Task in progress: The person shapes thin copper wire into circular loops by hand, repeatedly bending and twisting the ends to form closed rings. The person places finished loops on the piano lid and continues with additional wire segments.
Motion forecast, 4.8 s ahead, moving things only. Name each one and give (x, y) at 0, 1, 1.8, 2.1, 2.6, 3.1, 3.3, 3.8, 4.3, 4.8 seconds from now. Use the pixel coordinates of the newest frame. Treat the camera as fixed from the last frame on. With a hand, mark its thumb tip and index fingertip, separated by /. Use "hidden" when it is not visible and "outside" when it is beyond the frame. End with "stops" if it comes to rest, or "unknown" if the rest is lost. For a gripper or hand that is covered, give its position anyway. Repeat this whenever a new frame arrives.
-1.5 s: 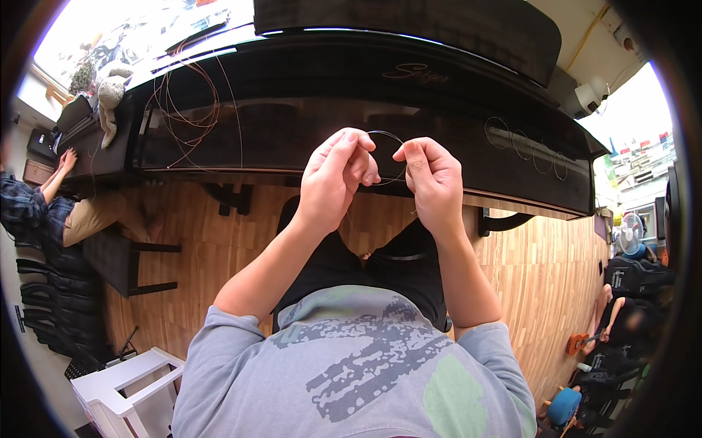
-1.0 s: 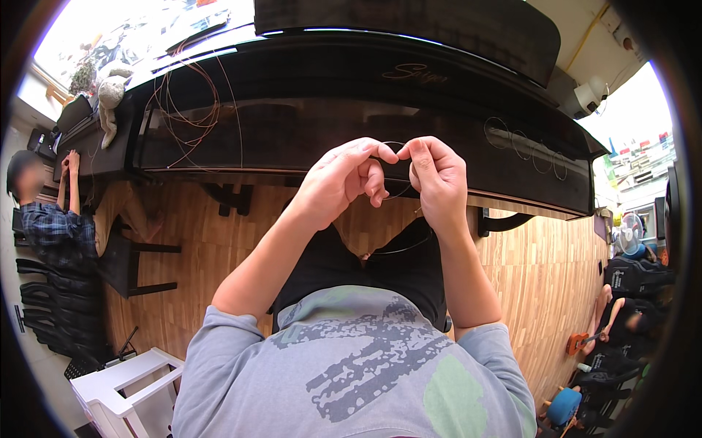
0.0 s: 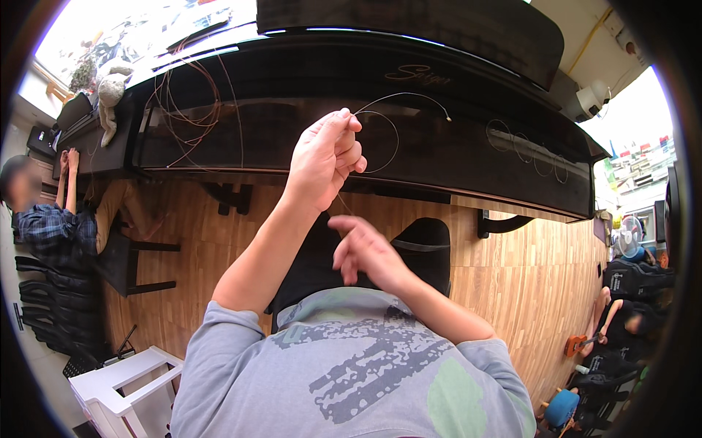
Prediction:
thin metal wire loop: (371, 140) (393, 152) (396, 152) (395, 153) (398, 154) (403, 152) (403, 156) (397, 158) stops
left hand: (343, 112)/(354, 126) (366, 128)/(375, 141) (372, 132)/(380, 146) (374, 134)/(384, 149) (378, 136)/(388, 153) (378, 153)/(381, 144) (393, 179)/(391, 144) (380, 141)/(390, 163) (374, 132)/(384, 150) (377, 134)/(384, 148)
right hand: (353, 230)/(332, 225) (418, 156)/(417, 140) (427, 139)/(407, 152) (420, 131)/(403, 145) (408, 129)/(393, 129) (412, 125)/(402, 127) (412, 127)/(403, 129) (412, 130)/(403, 133) (422, 130)/(410, 127) (412, 137)/(409, 149)

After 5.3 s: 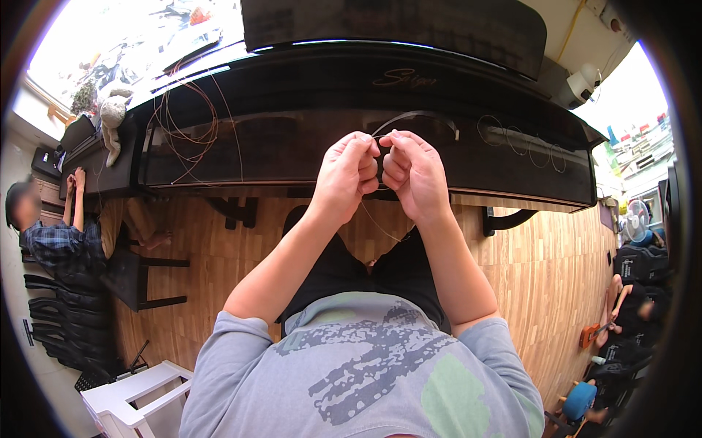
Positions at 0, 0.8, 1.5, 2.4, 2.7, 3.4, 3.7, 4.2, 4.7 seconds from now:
thin metal wire loop: (380, 160) (372, 174) (376, 170) (375, 169) (381, 182) (380, 180) (379, 179) stops
left hand: (365, 137)/(369, 152) (358, 144)/(361, 164) (361, 137)/(363, 160) (359, 139)/(362, 159) (370, 152)/(374, 173) (368, 149)/(371, 167) (368, 149)/(369, 168) (368, 143)/(372, 164) (365, 141)/(369, 162)
right hand: (400, 133)/(388, 138) (405, 151)/(401, 145) (401, 151)/(391, 148) (448, 147)/(458, 132) (393, 163)/(387, 154) (403, 156)/(392, 149) (416, 142)/(412, 138) (407, 157)/(401, 162) (401, 160)/(390, 160)

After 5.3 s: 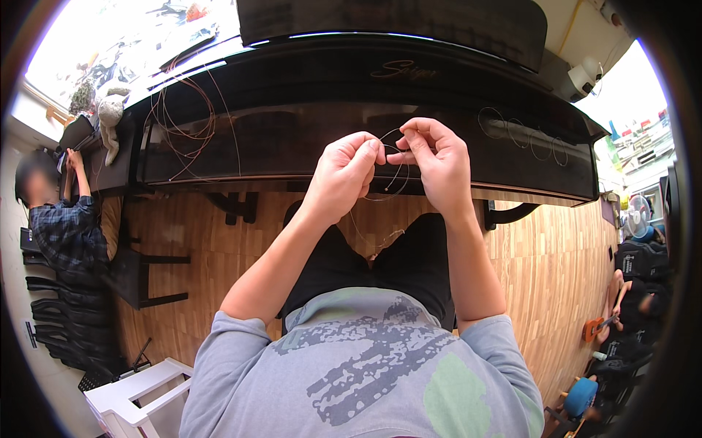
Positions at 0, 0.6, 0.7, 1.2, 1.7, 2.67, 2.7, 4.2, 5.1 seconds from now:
thin metal wire loop: (384, 168) (374, 158) (373, 158) (375, 162) (373, 161) (364, 153) (364, 153) (370, 161) (375, 161)
left hand: (376, 142)/(378, 162) (354, 126)/(361, 145) (353, 125)/(360, 144) (358, 129)/(362, 150) (354, 131)/(359, 149) (341, 126)/(350, 145) (343, 127)/(352, 146) (350, 132)/(355, 151) (355, 134)/(367, 147)
right hand: (410, 129)/(402, 127) (415, 155)/(394, 135) (422, 154)/(402, 132) (408, 152)/(403, 147) (406, 158)/(396, 159) (409, 156)/(410, 138) (404, 154)/(408, 131) (414, 142)/(411, 138) (404, 144)/(396, 158)

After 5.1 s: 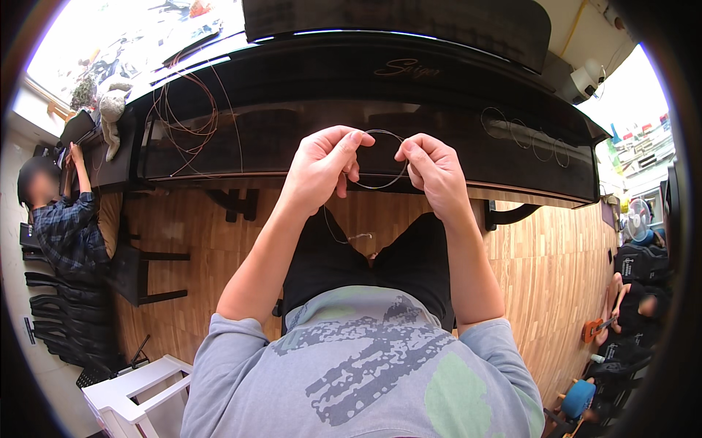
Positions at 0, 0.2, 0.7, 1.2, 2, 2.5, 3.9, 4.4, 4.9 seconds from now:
thin metal wire loop: (378, 159) (370, 161) (373, 158) (375, 157) (380, 157) (378, 160) (373, 165) (369, 164) (358, 140)
left hand: (360, 131)/(370, 144) (353, 128)/(366, 142) (353, 126)/(364, 141) (354, 130)/(362, 144) (348, 134)/(359, 140) (357, 129)/(365, 149) (351, 130)/(350, 151) (346, 130)/(346, 153) (325, 114)/(335, 129)
right hand: (408, 141)/(399, 156) (420, 133)/(408, 145) (405, 147)/(385, 152) (409, 146)/(403, 155) (410, 138)/(401, 149) (396, 142)/(382, 145) (396, 144)/(384, 152) (412, 135)/(405, 138) (354, 198)/(362, 196)

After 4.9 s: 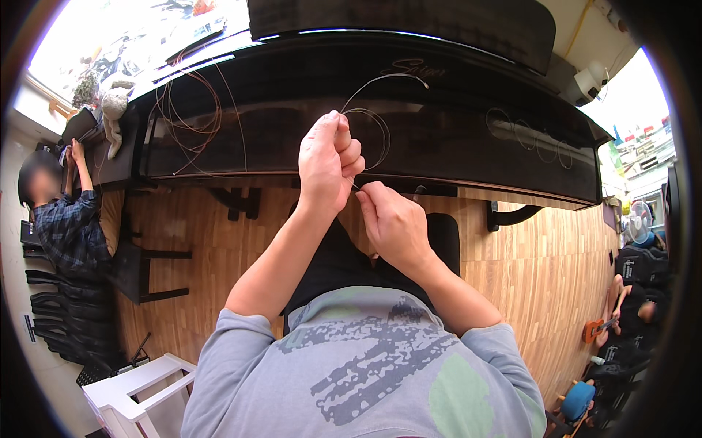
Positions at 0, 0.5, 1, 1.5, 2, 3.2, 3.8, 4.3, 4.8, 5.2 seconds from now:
thin metal wire loop: (365, 139) (360, 140) (367, 149) (371, 154) (373, 157) (380, 167) (379, 167) (379, 165) (384, 170) (377, 167)
left hand: (333, 113)/(342, 128) (332, 114)/(341, 128) (343, 121)/(351, 139) (354, 123)/(362, 142) (361, 125)/(366, 147) (369, 133)/(371, 153) (372, 135)/(374, 155) (370, 132)/(376, 153) (377, 138)/(380, 158) (364, 134)/(368, 155)
right hand: (360, 197)/(368, 195) (358, 209)/(366, 211) (395, 143)/(403, 113) (390, 138)/(391, 120) (388, 139)/(381, 126) (429, 129)/(405, 149) (395, 146)/(396, 124) (397, 150)/(386, 150) (417, 156)/(413, 169) (430, 145)/(415, 136)

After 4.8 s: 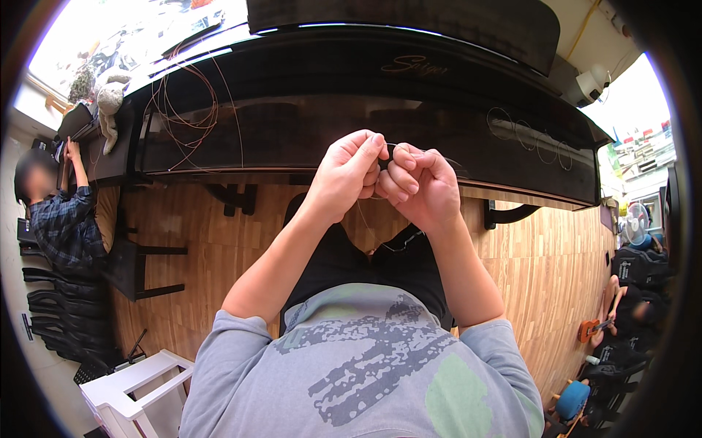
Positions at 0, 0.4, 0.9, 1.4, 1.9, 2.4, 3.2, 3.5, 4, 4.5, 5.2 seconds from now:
thin metal wire loop: (384, 169) (377, 165) (384, 163) (383, 164) (380, 160) (383, 160) (392, 149) (390, 143) (389, 145) (392, 139) (366, 165)
left hand: (378, 135)/(380, 156) (365, 131)/(368, 152) (373, 134)/(377, 154) (378, 141)/(387, 158) (355, 126)/(368, 143) (359, 130)/(373, 147) (350, 136)/(368, 140) (372, 176)/(368, 165) (355, 164)/(356, 162) (343, 155)/(358, 140) (372, 140)/(377, 131)
right hand: (418, 154)/(414, 168) (432, 143)/(417, 134) (401, 151)/(403, 136) (390, 141)/(392, 128) (395, 145)/(387, 141) (405, 149)/(394, 146) (413, 147)/(405, 142) (418, 143)/(412, 136) (416, 154)/(409, 147) (410, 151)/(410, 143) (386, 168)/(381, 160)

